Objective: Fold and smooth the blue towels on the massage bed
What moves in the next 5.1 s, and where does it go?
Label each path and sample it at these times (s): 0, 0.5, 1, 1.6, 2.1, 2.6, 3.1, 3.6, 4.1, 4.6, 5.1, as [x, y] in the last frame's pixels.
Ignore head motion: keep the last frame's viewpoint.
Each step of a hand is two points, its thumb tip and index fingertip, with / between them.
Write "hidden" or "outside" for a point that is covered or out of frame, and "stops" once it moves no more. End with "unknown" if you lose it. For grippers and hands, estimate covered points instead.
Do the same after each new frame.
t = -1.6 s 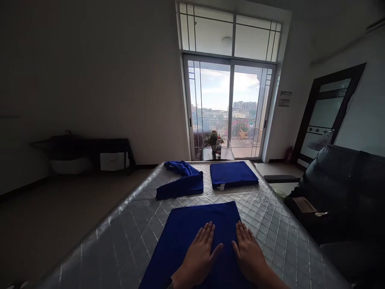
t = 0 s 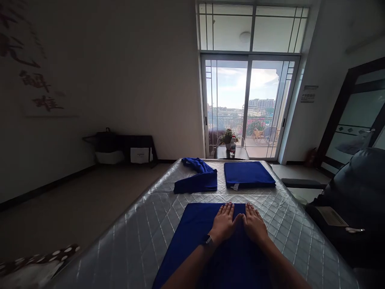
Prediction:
left hand: [239, 215]/[234, 205] [198, 214]/[194, 204] [197, 215]/[194, 205] [233, 213]/[227, 203] [220, 212]/[215, 203] [198, 213]/[194, 203] [195, 214]/[190, 204] [195, 214]/[189, 204] [252, 218]/[248, 207] [213, 215]/[211, 205] [200, 213]/[194, 203]

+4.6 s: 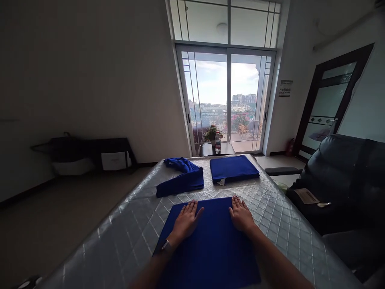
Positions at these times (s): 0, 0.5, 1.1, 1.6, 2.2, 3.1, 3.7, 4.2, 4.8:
left hand: [201, 213]/[198, 203] [186, 213]/[180, 204] [186, 213]/[179, 204] [199, 208]/[189, 200] [209, 222]/[205, 210] [189, 228]/[182, 215] [205, 246]/[201, 228] [83, 259]/[86, 271] [214, 266]/[215, 239]
right hand: [230, 208]/[232, 198] [230, 209]/[233, 199] [228, 216]/[231, 204] [228, 216]/[231, 204] [228, 216]/[231, 204] [229, 238]/[234, 222] [231, 238]/[234, 222] [232, 244]/[234, 227] [236, 273]/[238, 250]

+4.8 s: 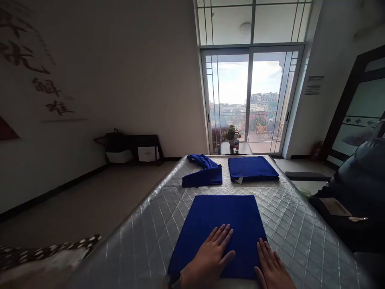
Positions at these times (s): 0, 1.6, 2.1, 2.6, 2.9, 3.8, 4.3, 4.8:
left hand: [233, 254]/[234, 231] [226, 219]/[221, 206] unknown
right hand: [253, 267]/[254, 246] [247, 220]/[250, 209] [246, 207]/[250, 199] stops

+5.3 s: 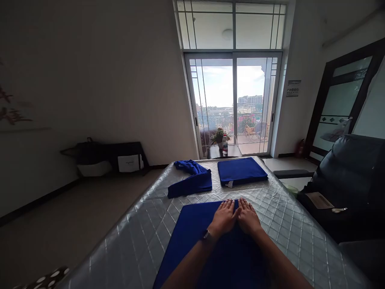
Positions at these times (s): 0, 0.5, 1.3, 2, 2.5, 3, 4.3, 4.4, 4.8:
blue towel: [214, 237] [214, 237] [213, 238] [211, 237] [205, 238] hidden [221, 235] stops
left hand: [239, 210]/[235, 201] [209, 210]/[205, 201] [182, 206]/[185, 204] [183, 204]/[183, 202] [170, 193]/[168, 191] [115, 215]/[110, 211] [191, 204]/[192, 204] [191, 204]/[192, 204] [217, 207]/[221, 203]
right hand: [238, 213]/[239, 201] [237, 210]/[240, 200] [245, 198]/[246, 197] [243, 193]/[242, 192] [254, 184]/[251, 184] [315, 204]/[312, 203] [252, 201]/[247, 199] [252, 202]/[247, 199] [242, 207]/[244, 199]

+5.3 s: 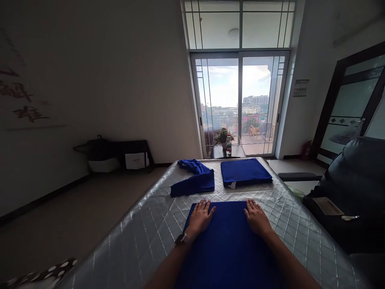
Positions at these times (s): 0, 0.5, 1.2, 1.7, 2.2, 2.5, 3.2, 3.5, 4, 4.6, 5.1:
left hand: [215, 209]/[210, 201] [203, 210]/[199, 202] [205, 211]/[196, 204] [247, 213]/[241, 203] [207, 211]/[199, 203] [208, 211]/[200, 203] [213, 212]/[206, 202] [252, 230]/[248, 215] [198, 234]/[197, 220] [247, 244]/[241, 225] [204, 265]/[202, 240]

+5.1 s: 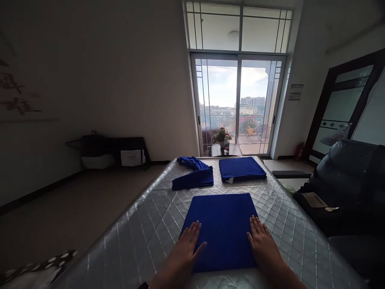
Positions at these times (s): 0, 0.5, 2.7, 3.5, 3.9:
blue towel: [222, 226] [222, 226] hidden [242, 211] [239, 144]
left hand: [206, 246]/[204, 226] [229, 257]/[228, 232] unknown
right hand: [248, 233]/[250, 220] [250, 251]/[251, 234] unknown

